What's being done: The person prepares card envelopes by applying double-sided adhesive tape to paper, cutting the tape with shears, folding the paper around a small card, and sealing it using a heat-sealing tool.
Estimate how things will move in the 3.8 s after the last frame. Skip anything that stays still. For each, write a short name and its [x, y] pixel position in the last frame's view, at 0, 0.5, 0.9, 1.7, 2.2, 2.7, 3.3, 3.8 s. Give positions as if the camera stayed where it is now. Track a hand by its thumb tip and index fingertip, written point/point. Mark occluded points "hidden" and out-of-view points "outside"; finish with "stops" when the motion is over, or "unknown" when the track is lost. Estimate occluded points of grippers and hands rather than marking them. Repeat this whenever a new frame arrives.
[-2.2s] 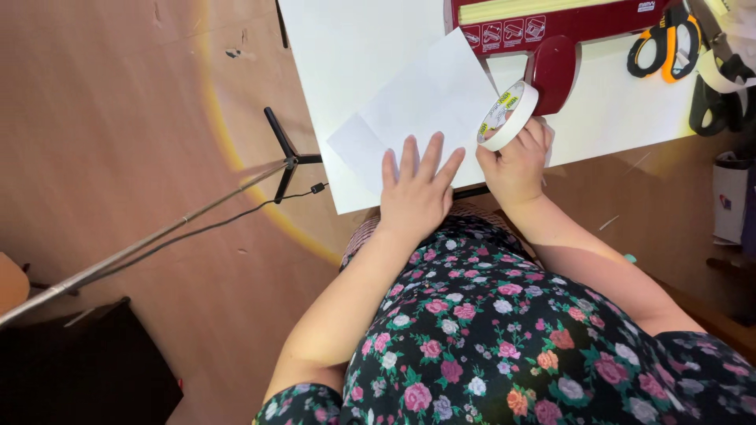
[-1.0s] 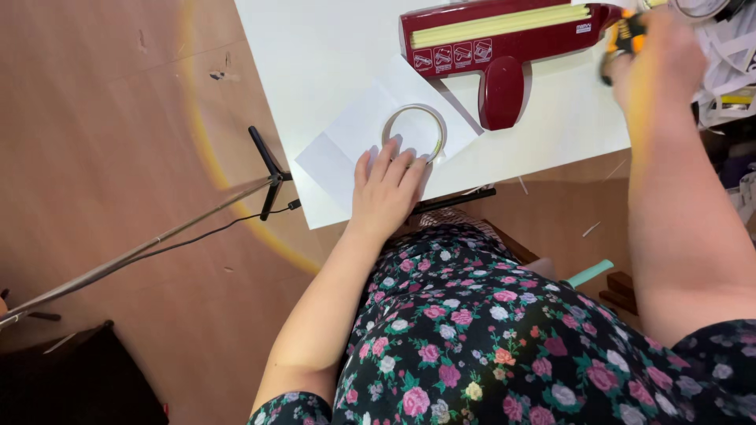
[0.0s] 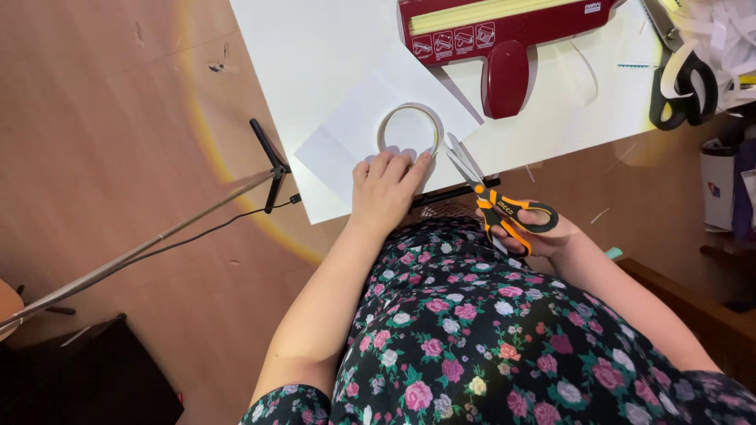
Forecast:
tape roll with yellow-printed core: [411, 132] [407, 132] [404, 133] [398, 131] [349, 166] [405, 146] [382, 123] [383, 108]
orange and black scissors: [494, 202] [493, 199] [527, 202] [617, 35] [546, 51] stops
left hand: [416, 167]/[427, 156] [412, 166]/[424, 155] [413, 164]/[432, 158] [413, 175]/[432, 157] [369, 202]/[376, 193] [400, 183]/[367, 132] [352, 190]/[344, 186] [332, 191]/[294, 172]
right hand: [521, 210]/[500, 216] [518, 197]/[477, 206] [543, 218]/[527, 210] [565, 82]/[571, 61] [438, 160]/[440, 132] [409, 219]/[402, 124] [359, 166]/[353, 150] [356, 155]/[354, 142]

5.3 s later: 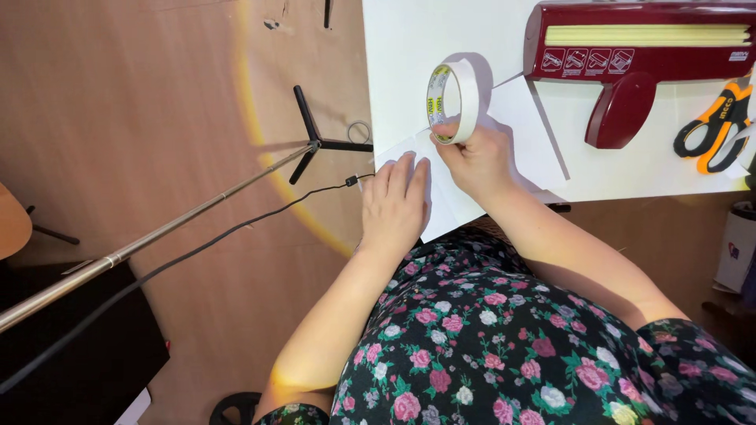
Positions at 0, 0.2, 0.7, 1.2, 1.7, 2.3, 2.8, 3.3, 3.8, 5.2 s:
tape roll with yellow-printed core: [452, 102] [449, 100] [515, 89] [501, 78] [503, 76] [480, 80] [493, 81] [448, 78] [440, 78] [404, 32]
white paper sheet with colorful print: [467, 163] [466, 163] [464, 166] [451, 169] [460, 167] [457, 169] [471, 169] [471, 169] [471, 169] [478, 162]
orange and black scissors: [722, 118] [722, 118] [722, 118] [722, 118] [722, 118] [722, 118] [741, 114] [700, 211] [595, 189] [745, 94]
left hand: [414, 192]/[425, 161] [417, 191]/[426, 157] [416, 190]/[430, 147] [405, 196]/[415, 153] [459, 166]/[454, 121] [422, 195]/[408, 161] [508, 128]/[477, 92] [460, 113]/[442, 110] [455, 111]/[436, 113] [479, 137]/[470, 101]
right hand: [442, 136]/[439, 128] [440, 134]/[437, 129] [471, 114]/[477, 104] [478, 109]/[481, 111] [484, 102]/[488, 109] [519, 125]/[517, 106] [692, 132]/[712, 106] [622, 220]/[606, 183] [566, 176]/[526, 185] [700, 114]/[711, 97]

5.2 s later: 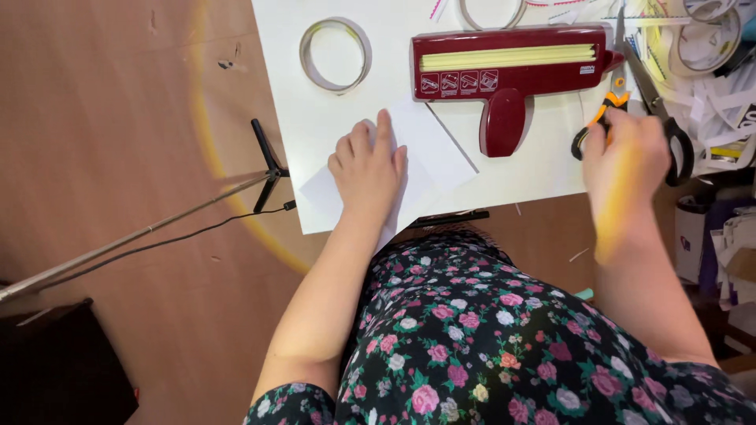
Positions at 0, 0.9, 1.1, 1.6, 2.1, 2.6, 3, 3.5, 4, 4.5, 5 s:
thin white tape roll: [493, 7] [493, 7] [493, 7] [493, 7] [493, 7] [493, 7] [493, 7] [493, 7] [493, 7] [496, 0] [550, 83]
white paper sheet with colorful print: [396, 171] [354, 214] [352, 214] [355, 162] [360, 158] [357, 147] [357, 151] [357, 147] [355, 146] [347, 140] [354, 146]
orange and black scissors: [611, 106] [614, 121] stops
left hand: [399, 148]/[381, 114] [313, 237]/[260, 223] [322, 242]/[270, 217] [402, 182]/[404, 149] [389, 224]/[406, 196] [381, 226]/[388, 202] [358, 234]/[346, 202] [380, 210]/[336, 179] [367, 221]/[345, 183] [375, 224]/[370, 199] [441, 170]/[436, 137]
right hand: [599, 126]/[607, 111] [394, 221]/[386, 190] [397, 212]/[390, 192] [395, 196]/[399, 173] [408, 192]/[426, 142] [392, 220]/[378, 189] [383, 234]/[366, 209] [392, 228]/[402, 171] [455, 49]/[462, 51] outside [546, 126]/[546, 115]

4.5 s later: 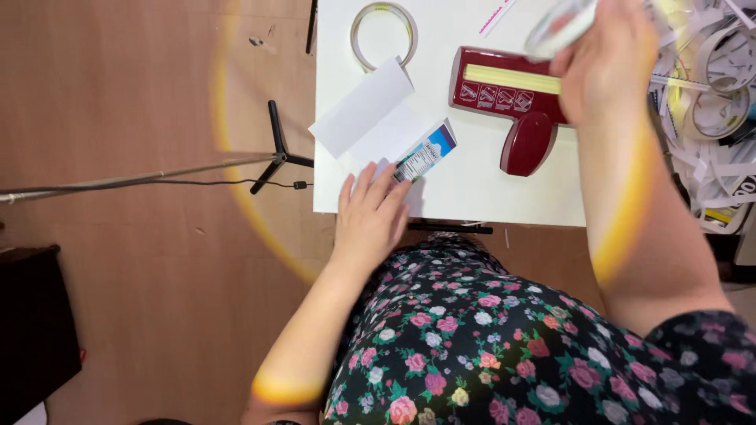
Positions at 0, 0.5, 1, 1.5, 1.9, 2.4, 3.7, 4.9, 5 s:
thin white tape roll: [562, 26] [597, 108] [661, 48] [719, 87] outside [647, 165] [487, 195] [482, 138] [480, 137]
white paper sheet with colorful print: [383, 130] [387, 137] [387, 137] [387, 137] [387, 137] [387, 137] [387, 137] [465, 123] [464, 123]
dark red heat sealer: [537, 93] [537, 93] [559, 120] [633, 98] [634, 92] stops
left hand: [405, 207]/[406, 183] [481, 167]/[481, 137] [499, 150]/[507, 91] [569, 140]/[581, 82] [697, 135]/[693, 98] [623, 191]/[628, 151] [467, 218]/[475, 202] [432, 206]/[452, 192] [432, 206]/[452, 192]
right hand: outside [586, 144]/[587, 136] [644, 49]/[638, 57] outside outside/[755, 113] [619, 165]/[603, 152] [490, 214]/[481, 205] [455, 171]/[465, 159] [455, 171]/[464, 159]

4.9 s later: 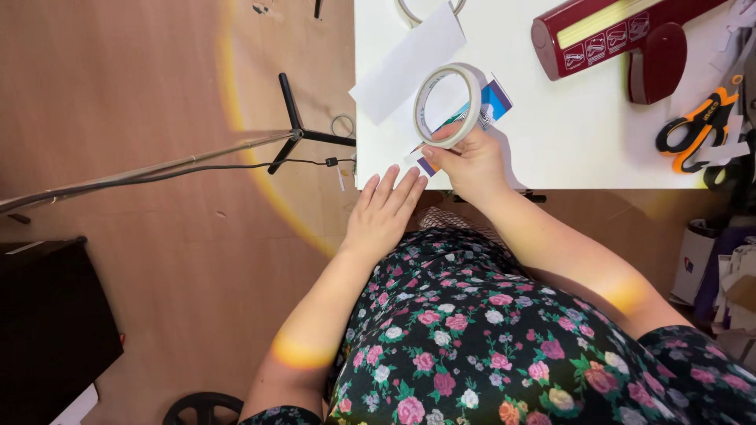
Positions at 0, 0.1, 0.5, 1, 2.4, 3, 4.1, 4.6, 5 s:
thin white tape roll: [448, 106] [446, 103] [444, 99] [441, 100] [453, 45] [463, 38] [482, 23] [490, 36] [506, 37]
white paper sheet with colorful print: [428, 92] [427, 92] [425, 97] [424, 98] [400, 109] [397, 111] [380, 144] [378, 142] [371, 139]
left hand: [406, 199]/[425, 178] [406, 198]/[425, 177] [404, 196]/[423, 178] [403, 196]/[424, 179] [394, 205]/[409, 186] [420, 186]/[404, 149] [440, 199]/[423, 159] [442, 172]/[422, 129] [418, 184]/[408, 149]
right hand: [425, 151]/[433, 135] [425, 152]/[432, 135] [424, 152]/[431, 137] [424, 152]/[428, 138] [439, 103]/[439, 93] [437, 108]/[436, 98] [434, 118]/[436, 101] [433, 117]/[437, 100] [437, 117]/[444, 96]

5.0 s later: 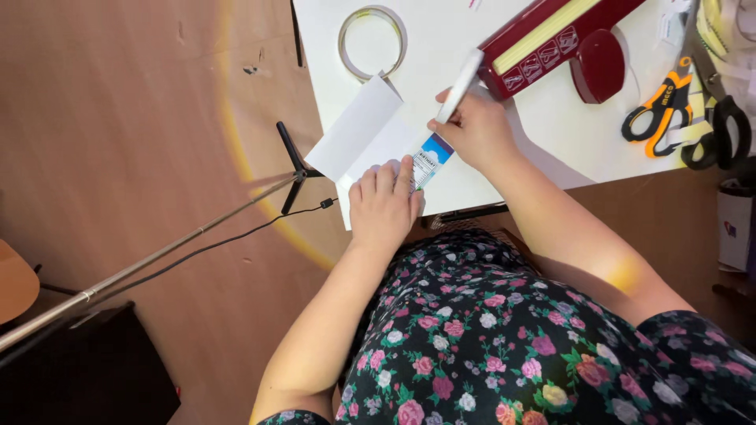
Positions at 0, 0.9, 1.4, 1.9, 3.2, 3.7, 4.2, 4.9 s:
thin white tape roll: [458, 87] [498, 118] [498, 118] [498, 118] [498, 118] [498, 118] [486, 106] [549, 127]
white paper sheet with colorful print: [378, 144] [403, 182] [403, 186] [406, 200] [419, 207] [407, 198] [401, 192] [401, 192]
orange and black scissors: [666, 100] [676, 108] [587, 213] [543, 212] [545, 215] [544, 173] [551, 138] [619, 138]
left hand: [419, 191]/[408, 159] [440, 160]/[434, 148] [443, 171]/[442, 166] [441, 179]/[443, 175] [461, 183]/[461, 178] [449, 183]/[439, 164] [436, 133]/[441, 121] [494, 170]/[513, 148]
right hand: [435, 125]/[441, 105] [657, 130]/[692, 89] [578, 231]/[556, 181] [548, 231]/[520, 193] [546, 237]/[522, 199] [549, 200]/[532, 141] [575, 152]/[549, 128] [506, 136]/[512, 133]

